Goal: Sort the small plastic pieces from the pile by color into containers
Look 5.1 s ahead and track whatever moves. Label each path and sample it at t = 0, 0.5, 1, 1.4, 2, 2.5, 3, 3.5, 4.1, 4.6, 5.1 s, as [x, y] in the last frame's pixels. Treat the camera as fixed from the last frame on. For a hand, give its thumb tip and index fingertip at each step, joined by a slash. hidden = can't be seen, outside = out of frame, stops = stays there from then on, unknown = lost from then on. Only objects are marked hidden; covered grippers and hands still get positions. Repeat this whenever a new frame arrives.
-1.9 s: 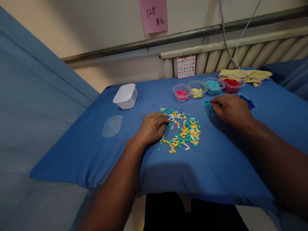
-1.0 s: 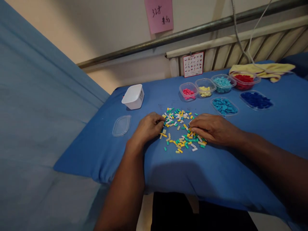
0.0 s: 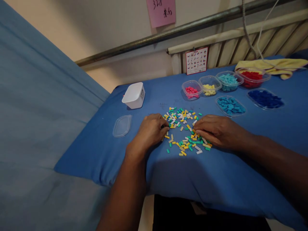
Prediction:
left hand: [167, 128]/[169, 128] [163, 126]/[165, 127] [168, 121]/[168, 121] [179, 116]/[175, 115] [200, 119]/[196, 121] [159, 117]/[159, 118] [161, 123]/[166, 120] [159, 122]/[161, 121] [168, 114]/[169, 111] [198, 122]/[192, 119] [197, 120]/[192, 113]
right hand: [198, 133]/[193, 134] [196, 132]/[194, 133] [218, 108]/[214, 104] [220, 107]/[214, 103] [199, 122]/[193, 119] [238, 104]/[234, 100] [244, 103]/[238, 99] [239, 103]/[234, 102] [234, 104]/[229, 102] [196, 125]/[191, 122] [226, 105]/[221, 103]

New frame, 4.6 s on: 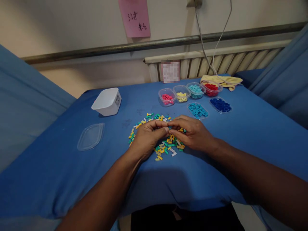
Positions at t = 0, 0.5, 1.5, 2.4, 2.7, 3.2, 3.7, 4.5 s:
left hand: [171, 129]/[168, 127] [171, 127]/[167, 120] [130, 116]/[132, 114] [137, 129]/[139, 131] [137, 126]/[140, 123] [146, 128]/[149, 127] [175, 131]/[173, 128] [169, 124]/[169, 117]
right hand: [171, 132]/[165, 129] [195, 112]/[191, 110] [183, 124]/[186, 129] [177, 139]/[183, 142] [177, 139]/[183, 143] [177, 139]/[183, 143] [171, 134]/[169, 131] [203, 107]/[200, 108]

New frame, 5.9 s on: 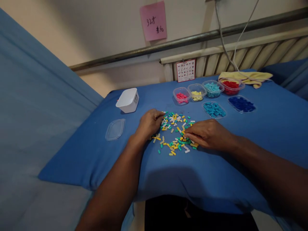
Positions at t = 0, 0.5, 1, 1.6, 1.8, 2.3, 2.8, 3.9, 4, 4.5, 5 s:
left hand: [162, 116]/[166, 115] [168, 114]/[172, 114] [168, 113]/[169, 113] [191, 117]/[188, 116] [193, 119]/[187, 115] [175, 105]/[173, 106] [164, 120]/[167, 120] [174, 120]/[177, 122] [173, 121]/[177, 121] [192, 119]/[189, 117] [189, 111]/[187, 112]
right hand: [186, 136]/[186, 138] [187, 135]/[187, 137] [187, 133]/[186, 134] [191, 120]/[187, 118] [192, 120]/[188, 119] [217, 102]/[215, 100] [217, 104]/[214, 102] [197, 122]/[194, 123] [197, 122]/[193, 123] [191, 121]/[190, 120] [201, 112]/[200, 110]

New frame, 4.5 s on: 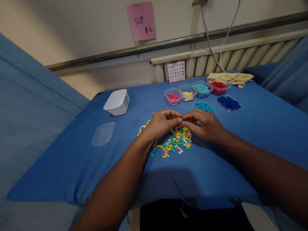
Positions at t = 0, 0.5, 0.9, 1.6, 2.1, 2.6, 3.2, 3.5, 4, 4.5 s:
left hand: [184, 121]/[181, 118] [181, 113]/[179, 113] [163, 115]/[167, 112] [169, 119]/[169, 120] [165, 123]/[166, 124] [180, 123]/[177, 120] [175, 115]/[174, 113] [162, 111]/[164, 108] [170, 118]/[175, 116] [171, 120]/[175, 120]
right hand: [184, 123]/[182, 122] [193, 114]/[192, 112] [209, 107]/[204, 103] [195, 116]/[190, 115] [188, 126]/[184, 127] [183, 127]/[178, 123] [210, 109]/[205, 107] [205, 108]/[200, 106] [186, 126]/[182, 125] [186, 126]/[182, 126]

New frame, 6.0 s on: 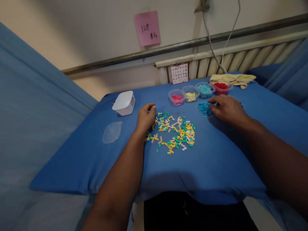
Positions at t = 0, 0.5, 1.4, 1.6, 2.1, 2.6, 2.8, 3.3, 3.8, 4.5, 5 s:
clear plastic lid: [112, 132] [112, 132] [112, 132] [112, 132] [112, 132] [112, 132] [112, 132] [113, 134] [133, 122] [202, 109] [201, 110]
lid with light blue pieces: [206, 109] [206, 109] [206, 109] [205, 107] [217, 102] [220, 106] stops
lid with dark blue pieces: [231, 103] [231, 103] [235, 98] [242, 102] stops
pile of mixed yellow, green and white pieces: [172, 132] [172, 132] [172, 132] [172, 132] [173, 131] [172, 133] [172, 133] [172, 133] [172, 133] [163, 127] [159, 128]
left hand: [155, 107]/[156, 105] [165, 113]/[163, 108] [166, 114]/[164, 109] [167, 116]/[165, 109] [163, 119]/[160, 110] [155, 129]/[150, 120] [158, 138]/[153, 127] [122, 134]/[110, 132] [138, 128]/[125, 118] [199, 132]/[195, 122] [192, 126]/[187, 117]
right hand: [212, 105]/[208, 102] [204, 119]/[209, 120] [222, 99]/[234, 91] [199, 111]/[207, 97] [209, 105]/[217, 93] [184, 126]/[181, 120] [189, 127]/[190, 129] [193, 122]/[190, 123] [188, 122]/[185, 122] [210, 103]/[209, 97] [198, 115]/[192, 109]

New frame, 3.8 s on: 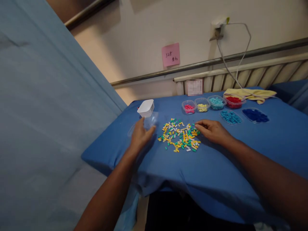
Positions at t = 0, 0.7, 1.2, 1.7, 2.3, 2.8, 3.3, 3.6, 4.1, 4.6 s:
clear plastic lid: [151, 121] [212, 118] [209, 119] stops
pile of mixed yellow, green and white pieces: [180, 135] [173, 130] [171, 130] [172, 128] [178, 131] [177, 131] [177, 132] [176, 132] [171, 133] [171, 133]
left hand: [154, 127]/[145, 118] [205, 138]/[203, 129] [200, 132]/[197, 124] [191, 148]/[191, 134] [182, 124]/[178, 118] [177, 131]/[175, 123] [181, 125]/[176, 120] [180, 130]/[176, 122] [163, 109]/[166, 115] [164, 113]/[166, 119]
right hand: [195, 127]/[193, 128] [219, 113]/[219, 108] [205, 122]/[202, 117] [197, 129]/[193, 125] [200, 128]/[198, 124] [204, 127]/[201, 123] [197, 132]/[192, 130] [195, 135]/[190, 133] [188, 136]/[183, 135] [184, 133]/[182, 133]

